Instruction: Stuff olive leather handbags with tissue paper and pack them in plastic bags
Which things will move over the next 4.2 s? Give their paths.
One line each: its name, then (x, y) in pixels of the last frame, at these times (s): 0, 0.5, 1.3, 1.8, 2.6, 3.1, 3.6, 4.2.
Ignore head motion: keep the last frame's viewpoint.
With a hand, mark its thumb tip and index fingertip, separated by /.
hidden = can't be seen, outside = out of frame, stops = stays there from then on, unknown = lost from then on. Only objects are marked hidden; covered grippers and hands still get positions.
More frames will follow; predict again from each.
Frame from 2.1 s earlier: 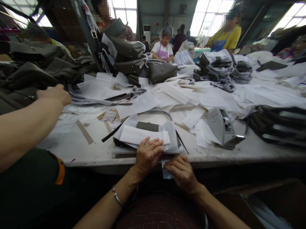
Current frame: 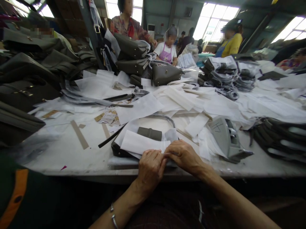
translucent tissue strip: (168, 141) (167, 146) (170, 147) (171, 148) (167, 148) (165, 147) (164, 149) (165, 146)
left hand: (164, 158)/(165, 160) (162, 160)/(166, 159) (167, 164)/(169, 156) (166, 162)/(170, 155) (166, 163)/(169, 155) (166, 165)/(169, 156) (164, 163)/(169, 155) (161, 163)/(169, 155)
right hand: (165, 154)/(165, 157) (165, 149)/(168, 153) (229, 132)/(228, 132) (237, 139)/(237, 143) (240, 163)/(245, 171) (173, 162)/(176, 160) (164, 155)/(164, 147) (163, 132)/(161, 124)

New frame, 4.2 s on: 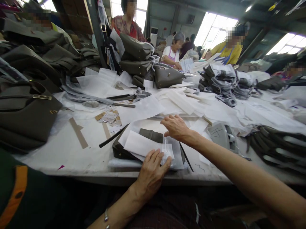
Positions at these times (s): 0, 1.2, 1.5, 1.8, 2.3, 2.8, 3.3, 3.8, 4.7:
flattened olive handbag in tissue: (150, 142) (150, 144) (167, 151) (176, 156) (173, 150) (170, 144) (168, 146) (168, 147) (169, 143)
folded white paper packet: (148, 147) (149, 148) (167, 156) (180, 165) (176, 155) (174, 148) (175, 150) (171, 151) (172, 146)
translucent tissue strip: (167, 149) (173, 142) (190, 148) stops
left hand: (163, 166)/(171, 159) (138, 148)/(136, 138) (159, 166)/(154, 149) (159, 148)/(157, 149) (157, 132)/(152, 137) (152, 141)/(153, 131) (150, 163)/(156, 149) (150, 160)/(153, 157) (148, 159)/(155, 152)
right hand: (165, 135)/(163, 126) (175, 165)/(163, 148) (177, 165)/(172, 150) (153, 184)/(152, 152) (154, 165)/(153, 144) (150, 158)/(151, 140) (154, 160)/(151, 143) (169, 162)/(156, 150) (158, 157)/(153, 147)

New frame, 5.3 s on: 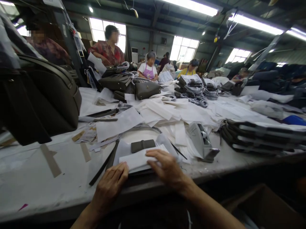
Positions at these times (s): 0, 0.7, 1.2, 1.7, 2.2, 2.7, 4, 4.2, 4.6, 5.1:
translucent tissue strip: (180, 134) (178, 127) (182, 139) (182, 141) (182, 141) (187, 142) (142, 155) (142, 153) (145, 150) (145, 149)
right hand: (152, 160)/(148, 156) (178, 129)/(177, 128) (184, 151)/(184, 149) (186, 155)/(184, 154) (188, 154)/(184, 157) (190, 142)/(188, 143) (139, 175)/(132, 167) (132, 171)/(130, 173) (134, 166)/(138, 167) (131, 159)/(136, 168)

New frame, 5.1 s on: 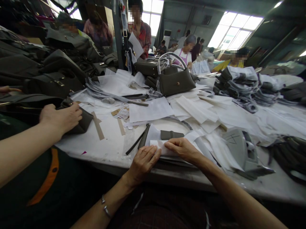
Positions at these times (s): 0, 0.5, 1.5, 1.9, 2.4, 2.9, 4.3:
folded white paper packet: (172, 148) (173, 148) (176, 148) (173, 148) (173, 148) hidden (180, 149)
translucent tissue strip: (185, 140) (186, 139) (180, 143) (172, 145) (165, 182) (150, 156) (155, 142)
right hand: (165, 145)/(168, 154) (164, 146)/(167, 147) unknown

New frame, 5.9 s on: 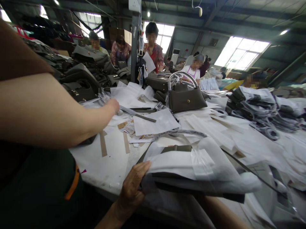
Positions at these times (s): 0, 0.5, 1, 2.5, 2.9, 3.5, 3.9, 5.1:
flattened olive handbag in tissue: (184, 164) (191, 169) (203, 176) (198, 169) (196, 170) (196, 171) (197, 171) (196, 168)
folded white paper packet: (178, 162) (190, 166) (207, 176) (201, 173) (201, 175) (200, 175) (200, 175) (206, 175)
translucent tissue strip: (203, 162) (214, 168) (232, 179) (223, 182) stops
translucent tissue strip: (151, 170) (164, 175) (179, 195) (178, 200) (178, 202) (177, 205) (177, 201) (179, 178)
left hand: (144, 179)/(150, 165) (154, 182)/(164, 168) (171, 188)/(178, 176) (172, 185)/(181, 177) (176, 180)/(181, 179) (177, 183)/(179, 178) (177, 183)/(181, 184) (177, 184)/(177, 182)

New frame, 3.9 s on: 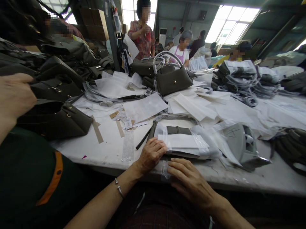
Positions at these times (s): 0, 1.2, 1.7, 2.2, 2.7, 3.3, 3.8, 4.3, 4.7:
folded white paper packet: (182, 141) (187, 140) (186, 140) (183, 140) (185, 141) (186, 144) (189, 144) stops
translucent tissue strip: (165, 163) (166, 147) (166, 145) (167, 160) (168, 164) (169, 149) (167, 147) (165, 142) (166, 141)
left hand: (164, 151)/(168, 151) (165, 152)/(165, 150) (165, 147)/(163, 149) (163, 152)/(170, 148) (164, 152)/(172, 147) (165, 157)/(172, 153) (166, 151)/(166, 156) (171, 159)/(175, 152) (168, 159)/(173, 151)
right hand: (174, 176)/(167, 170) (165, 142)/(166, 146) (166, 142)/(167, 144) (174, 174)/(170, 176) (173, 188)/(173, 195) (175, 154)/(175, 159) (168, 143)/(170, 145) (168, 143)/(168, 145) (171, 138)/(171, 140)

